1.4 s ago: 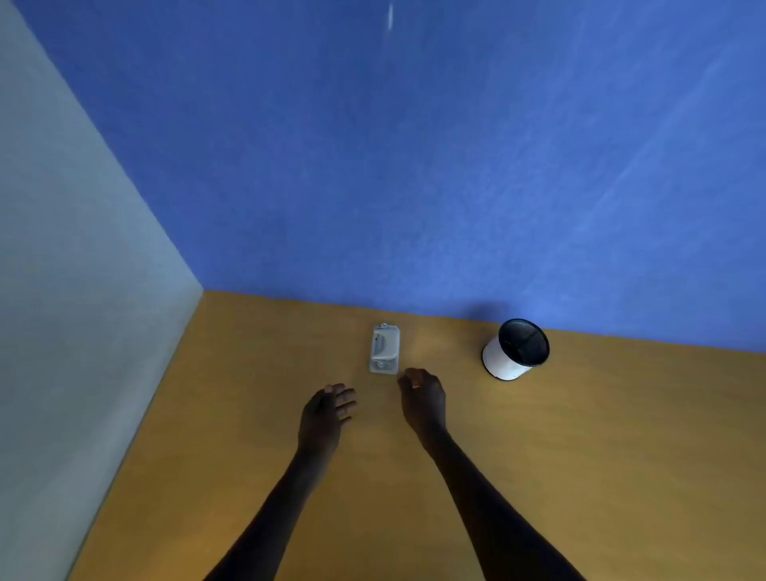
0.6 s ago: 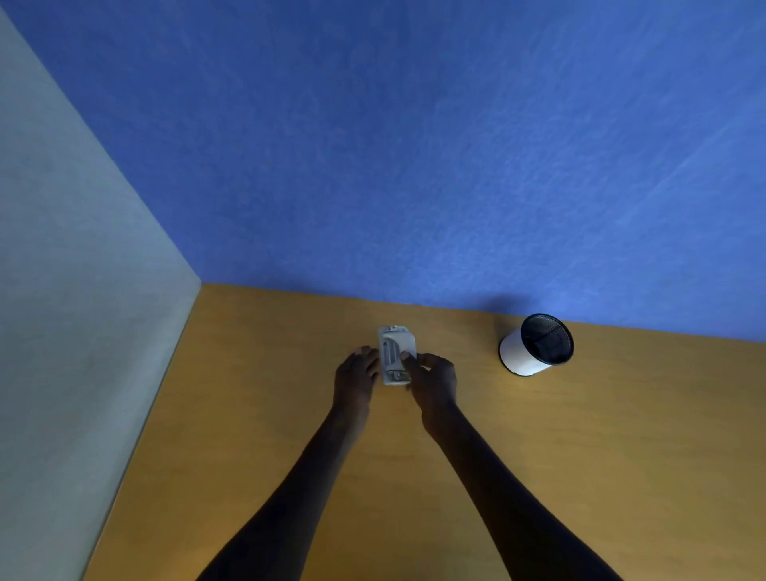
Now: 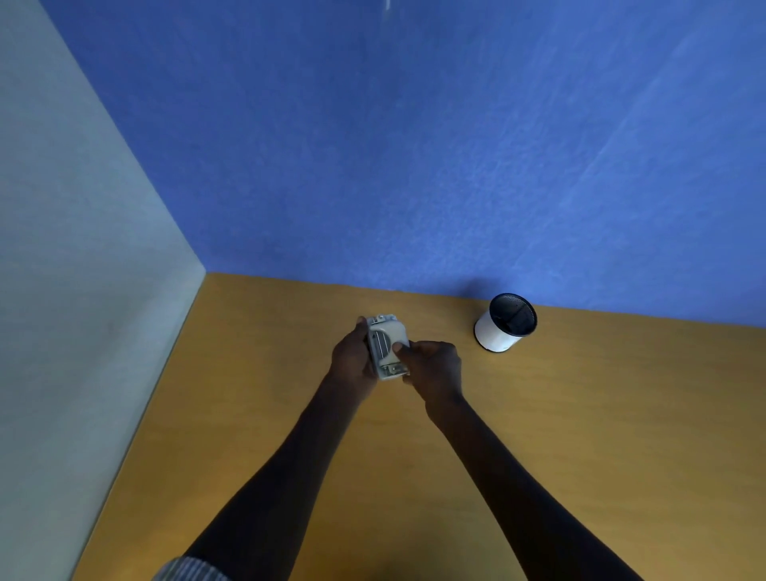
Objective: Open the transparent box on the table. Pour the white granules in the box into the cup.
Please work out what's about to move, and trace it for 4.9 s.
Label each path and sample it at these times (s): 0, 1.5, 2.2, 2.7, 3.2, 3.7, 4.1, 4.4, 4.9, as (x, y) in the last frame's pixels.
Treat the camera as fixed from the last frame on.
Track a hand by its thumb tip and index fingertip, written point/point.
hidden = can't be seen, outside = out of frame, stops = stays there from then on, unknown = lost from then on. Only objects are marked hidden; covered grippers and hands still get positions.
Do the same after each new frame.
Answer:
grey-white box lid: (388, 346) (390, 327) (387, 321) (405, 333) (401, 341) (409, 327) stops
transparent plastic box: (387, 349) (386, 328) (376, 328) (354, 330) (359, 333) (385, 331) (426, 330) (499, 323) (523, 319)
left hand: (363, 317)/(391, 327) (367, 315)/(391, 312) (366, 315)/(382, 311) (340, 322)/(351, 318) (345, 325)/(358, 320) (371, 321)/(389, 318) (406, 320)/(423, 319) (420, 323)/(434, 320) (426, 321)/(443, 318)
right hand: (394, 344)/(401, 347) (393, 324)/(399, 335) (398, 321)/(400, 328) (407, 334)/(415, 343) (405, 346)/(412, 354) (408, 339)/(407, 344) (445, 351)/(442, 343) (520, 342)/(514, 340) (551, 324)/(549, 328)

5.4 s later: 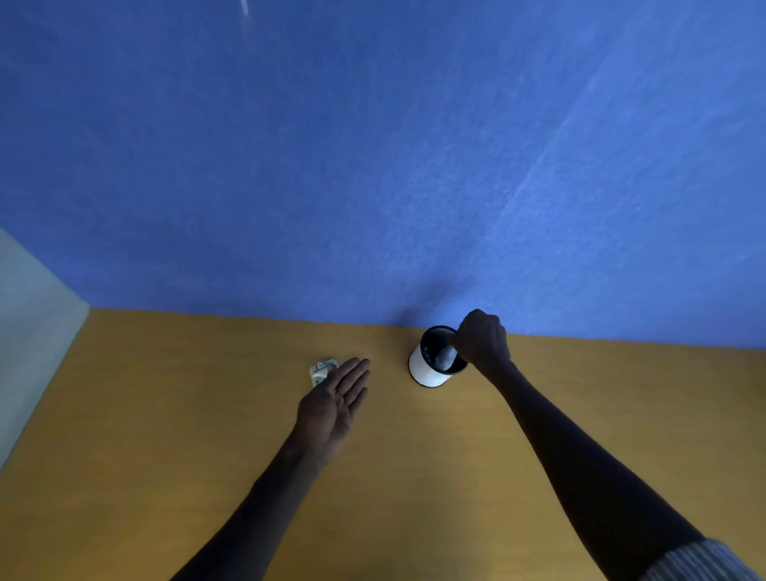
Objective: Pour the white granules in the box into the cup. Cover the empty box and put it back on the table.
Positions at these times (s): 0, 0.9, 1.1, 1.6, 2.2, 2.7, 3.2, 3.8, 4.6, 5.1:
grey-white box lid: (323, 373) (323, 373) (323, 373) (323, 373) (323, 373) (317, 393) (294, 387) (297, 391) (288, 383) (290, 380)
transparent plastic box: (446, 356) (448, 348) (456, 352) (383, 367) (292, 391) (281, 395) (292, 392) (303, 390) (298, 382) (300, 379)
left hand: (341, 367)/(361, 363) (348, 369)/(375, 368) (359, 371)/(385, 371) (359, 368)/(379, 365) (273, 380)/(290, 377) (263, 384)/(278, 383) (278, 377)/(298, 374) (286, 375)/(307, 372) (291, 379)/(306, 365) (296, 377)/(310, 363)
right hand: (462, 341)/(470, 340) (484, 337)/(480, 336) (498, 350)/(503, 362) (418, 378)/(413, 378) (363, 396)/(361, 419) (327, 393)/(336, 396) (312, 381)/(317, 379) (313, 384)/(318, 375) (327, 399)/(323, 396) (327, 393)/(323, 387)

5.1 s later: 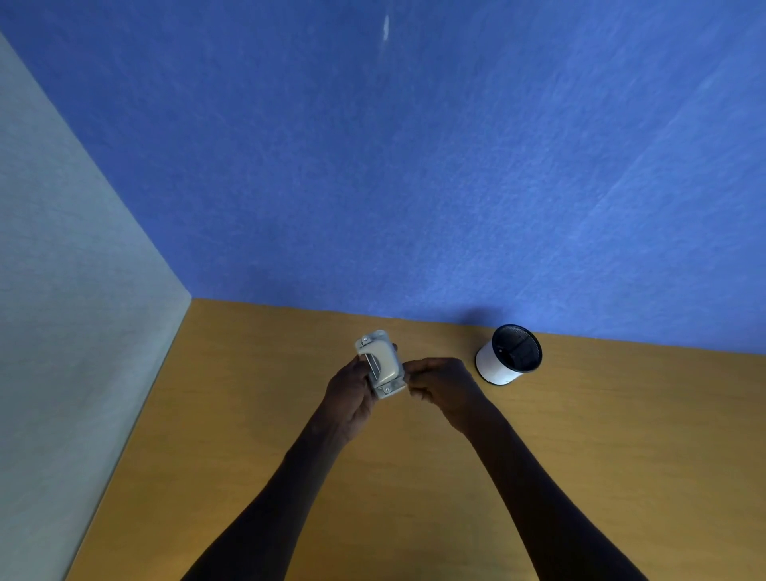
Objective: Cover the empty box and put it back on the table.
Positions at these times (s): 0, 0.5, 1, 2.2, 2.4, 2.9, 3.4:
grey-white box lid: (382, 364) (400, 381) (388, 368) (393, 367) (396, 375) (400, 372) (395, 369)
transparent plastic box: (382, 367) (400, 384) (388, 370) (392, 369) stops
left hand: (379, 364)/(390, 353) (395, 382)/(410, 371) (384, 370)/(393, 357) (383, 354)/(394, 348) (383, 350)/(392, 352) (374, 345)/(379, 350) (350, 344)/(353, 344)
right hand: (408, 380)/(403, 375) (405, 347)/(404, 347) (410, 369)/(399, 366) (398, 367)/(402, 356) (402, 375)/(406, 371) (407, 371)/(410, 372) (397, 367)/(402, 377)

